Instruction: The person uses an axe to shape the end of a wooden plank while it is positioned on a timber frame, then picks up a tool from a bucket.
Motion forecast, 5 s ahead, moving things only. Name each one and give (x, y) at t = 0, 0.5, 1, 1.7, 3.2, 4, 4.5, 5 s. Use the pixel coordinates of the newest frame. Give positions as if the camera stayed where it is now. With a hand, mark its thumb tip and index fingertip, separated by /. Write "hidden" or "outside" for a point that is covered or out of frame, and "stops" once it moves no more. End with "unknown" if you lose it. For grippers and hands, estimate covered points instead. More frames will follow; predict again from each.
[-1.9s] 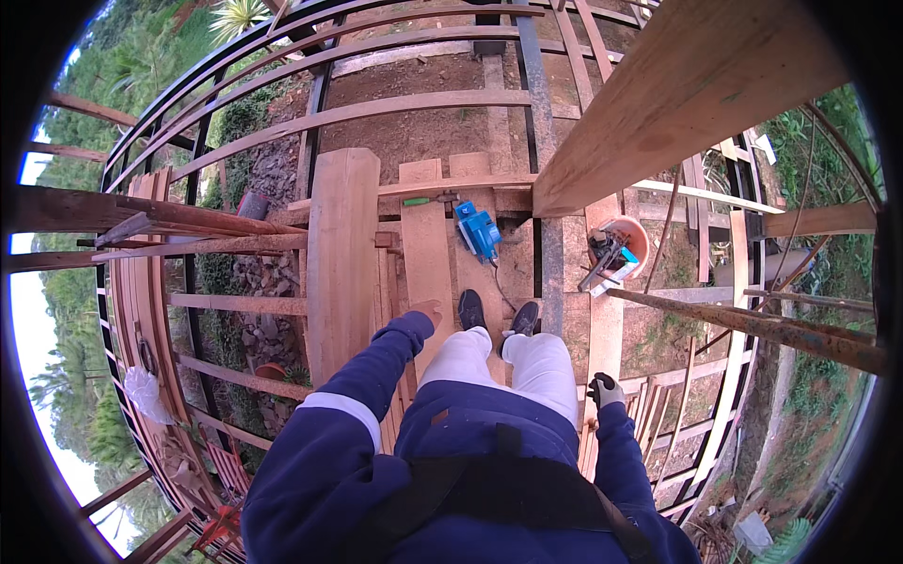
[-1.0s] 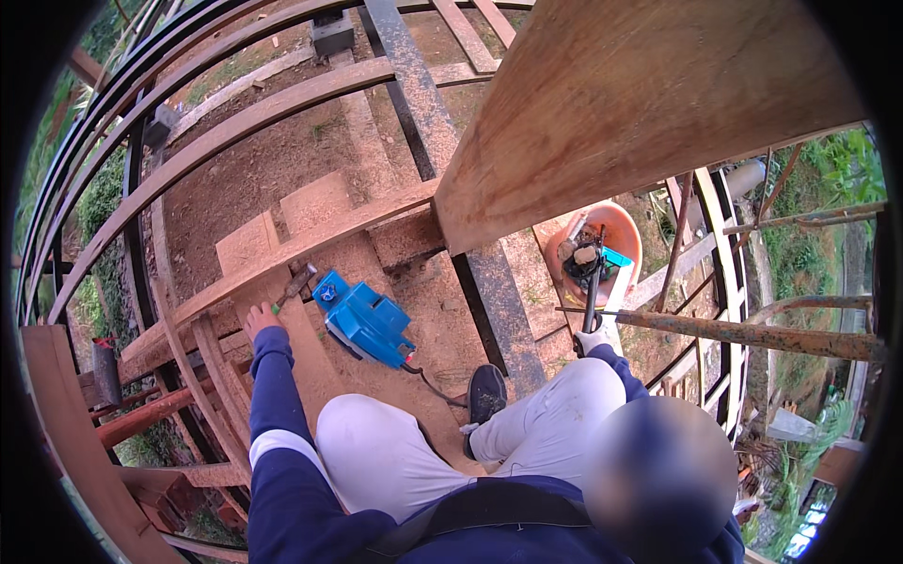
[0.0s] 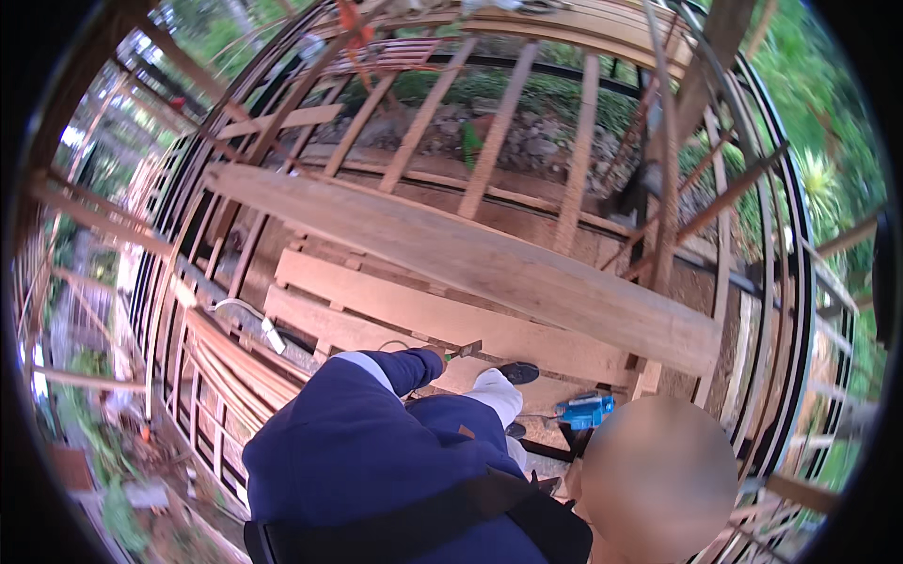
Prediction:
green-handled chisel: (460, 352) (299, 384) hidden hidden (170, 204) (171, 177) (179, 169) (186, 171)
black-handled axe: (465, 486) (381, 366) (293, 186) (270, 201) (304, 207) (237, 196) (231, 176) (235, 175)
left hand: (449, 360)/(442, 354) (352, 379)/(354, 383) (321, 410)/(329, 413) (291, 370)/(295, 373) (205, 225)/(210, 228) (222, 190)/(226, 190) (228, 189)/(231, 189) (237, 190)/(239, 190)
right hand: (564, 488)/(564, 485) (441, 305)/(444, 302) (296, 222)/(300, 214) (268, 211)/(268, 211) (295, 219)/(304, 214) (232, 205)/(237, 200) (225, 183)/(232, 180) (233, 173)/(240, 172)

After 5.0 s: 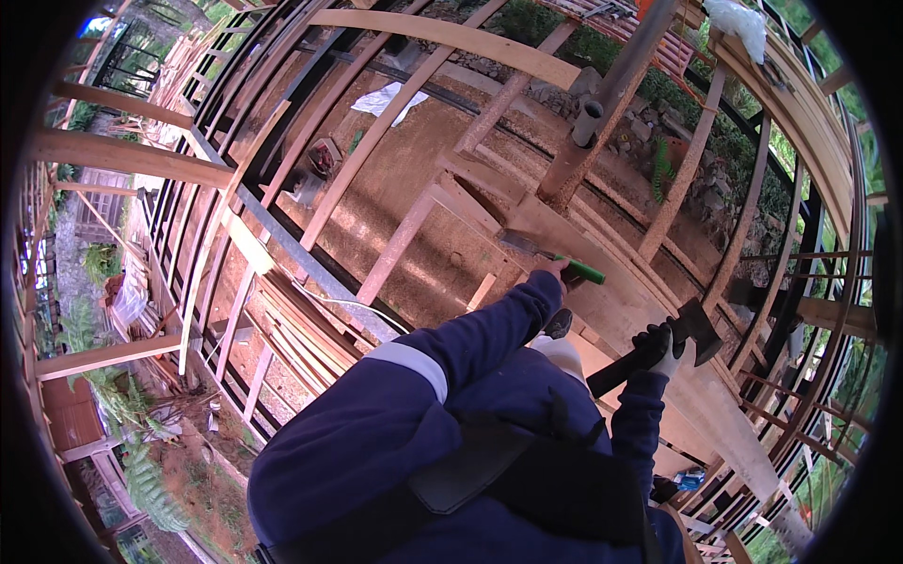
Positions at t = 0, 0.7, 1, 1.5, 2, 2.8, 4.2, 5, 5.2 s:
green-handled chisel: (552, 257) (554, 261) (547, 260) (545, 260) (537, 261) (538, 260) (546, 239) stops
black-handled axe: (672, 338) (607, 319) (631, 337) (601, 317) (615, 323) (630, 331) (634, 332) (639, 315) (647, 317)
left hand: (564, 259)/(567, 259) (565, 258)/(566, 262) (562, 258)/(564, 262) (560, 260)/(563, 268) (557, 261)/(557, 277) (572, 284)/(575, 276) (586, 272)/(595, 263) (585, 272)/(594, 262) (585, 266)/(593, 255)
right hand: (665, 326)/(668, 320) (597, 320)/(600, 318) (615, 319)/(614, 319) (595, 321)/(597, 319) (603, 319)/(603, 321) (610, 330)/(614, 331) (619, 337)/(625, 338) (620, 320)/(627, 316) (628, 315)/(634, 310)

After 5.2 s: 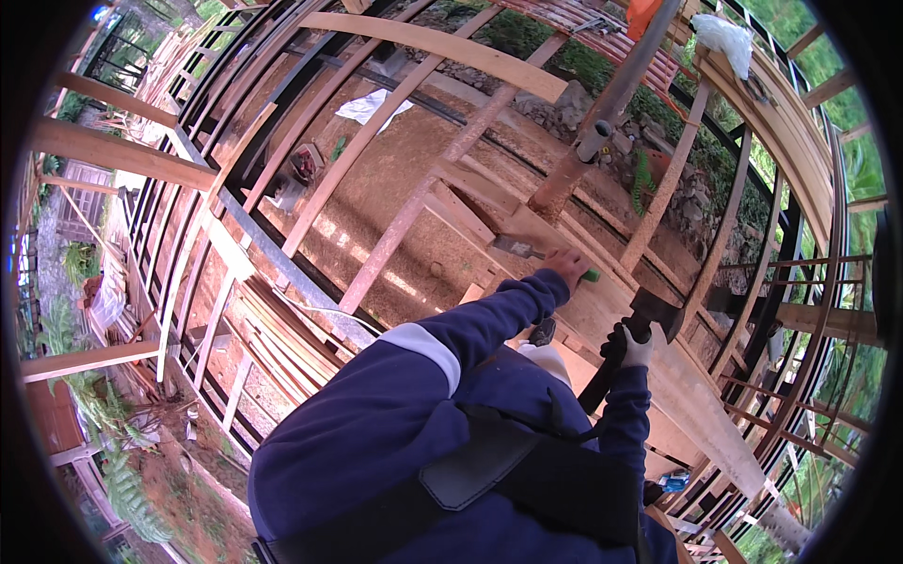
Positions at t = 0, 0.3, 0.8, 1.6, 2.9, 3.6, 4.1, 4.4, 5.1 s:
green-handled chisel: (540, 255) (540, 256) (536, 256) (534, 256) (537, 259) (537, 267) (536, 256) (534, 256) (518, 281)
black-handled axe: (638, 326) (608, 312) (615, 310) (608, 308) (622, 326) (620, 367) (623, 315) (602, 305) (622, 363)
left hand: (578, 277)/(586, 267) (577, 271)/(582, 264) (571, 272)/(580, 263) (567, 272)/(575, 261) (574, 281)/(578, 272) (558, 295)/(560, 283) (569, 277)/(573, 266) (565, 273)/(569, 264) (537, 303)/(544, 294)
right hand: (620, 324)/(625, 319) (599, 316)/(607, 312) (604, 312)/(608, 311) (592, 313)/(603, 309) (605, 331)/(612, 325) (601, 373)/(610, 367) (606, 313)/(610, 312) (585, 312)/(594, 308) (603, 366)/(610, 363)

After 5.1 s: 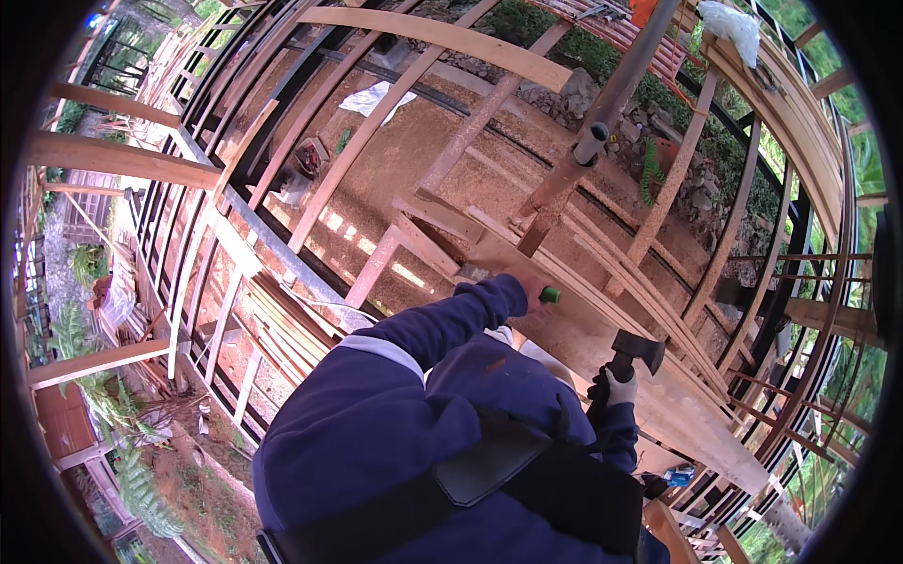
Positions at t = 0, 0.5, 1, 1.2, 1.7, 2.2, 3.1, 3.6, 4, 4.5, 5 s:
green-handled chisel: (515, 283) (512, 291) (536, 279) (524, 273) (526, 274) (519, 286) (524, 280) (517, 280) stops
black-handled axe: (622, 364) (610, 343) (619, 342) (618, 342) (595, 323) (597, 324) (595, 321) stops
left hand: (535, 305)/(542, 296) (533, 322)/(538, 315) (563, 308)/(565, 301) (559, 300)/(562, 293) (555, 302)/(556, 293) (540, 316)/(538, 308) (540, 309)/(546, 300) (531, 310)/(534, 302) (543, 306)/(548, 298) (529, 300)/(537, 295) (530, 306)/(537, 299)
right hand: (603, 367)/(610, 363) (593, 352)/(603, 346) (603, 352)/(616, 346) (602, 354)/(616, 346) (583, 345)/(604, 329) (585, 344)/(607, 324) stops

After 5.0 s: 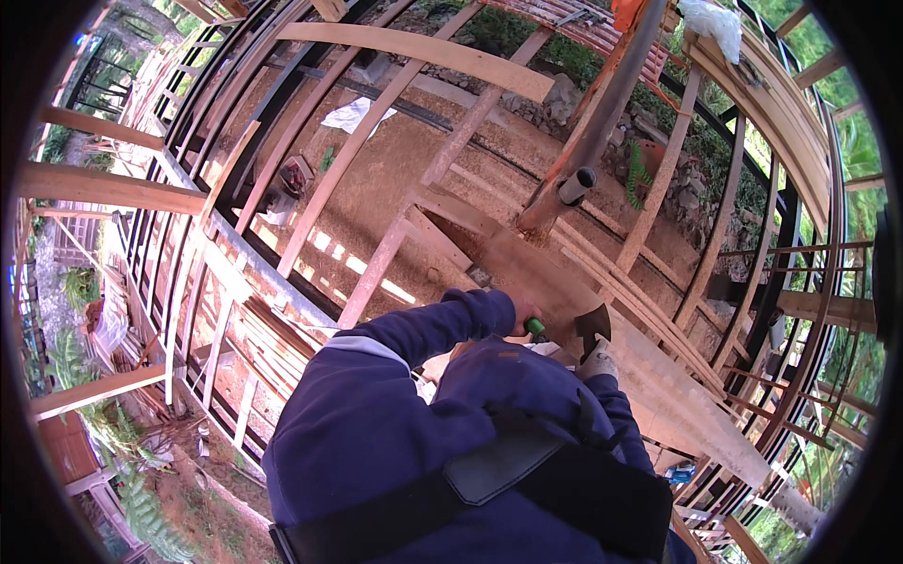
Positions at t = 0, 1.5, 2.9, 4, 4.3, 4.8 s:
green-handled chisel: (508, 303) (472, 298) (460, 298) (472, 297) stops
black-handled axe: (591, 336) (600, 327) (545, 296) stops
left hand: (523, 331)/(530, 324) (488, 326)/(480, 318) (468, 317)/(454, 327) (492, 314)/(484, 329) (490, 313)/(485, 326) (491, 312)/(488, 318)
right hand: (581, 360)/(601, 336) (594, 354)/(611, 321) (542, 326)/(567, 277) (543, 324)/(565, 282) unknown

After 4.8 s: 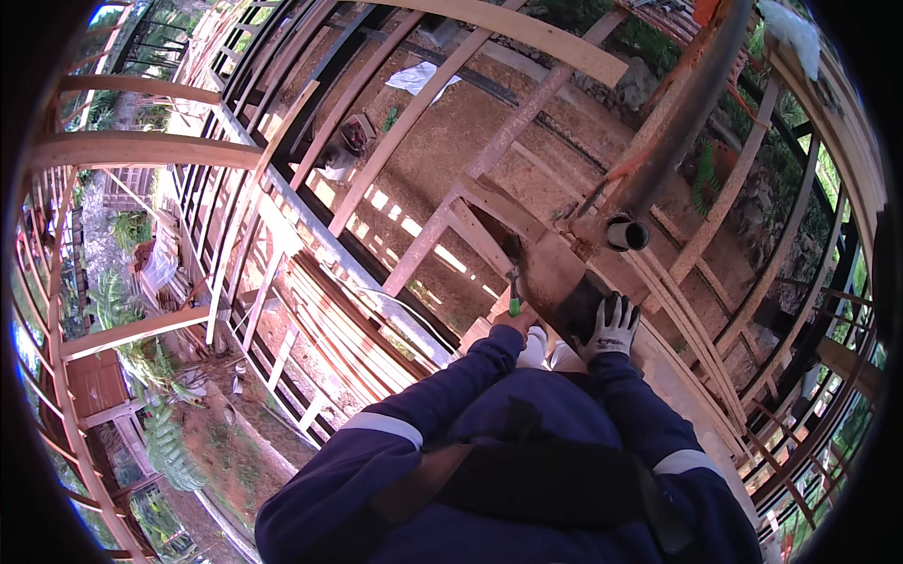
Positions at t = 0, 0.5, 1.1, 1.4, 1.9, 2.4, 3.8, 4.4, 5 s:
green-handled chisel: (514, 292) (513, 288) (502, 296) (560, 305) (635, 317) (600, 319) (613, 311) (503, 308) (481, 260)
left hand: (528, 314)/(523, 321) (529, 314)/(525, 325) (518, 336)/(511, 345) (557, 347)/(546, 335) (520, 270)/(523, 281) (511, 233)/(507, 244) (579, 351)/(575, 351) (510, 343)/(503, 339) (482, 276)/(477, 282)

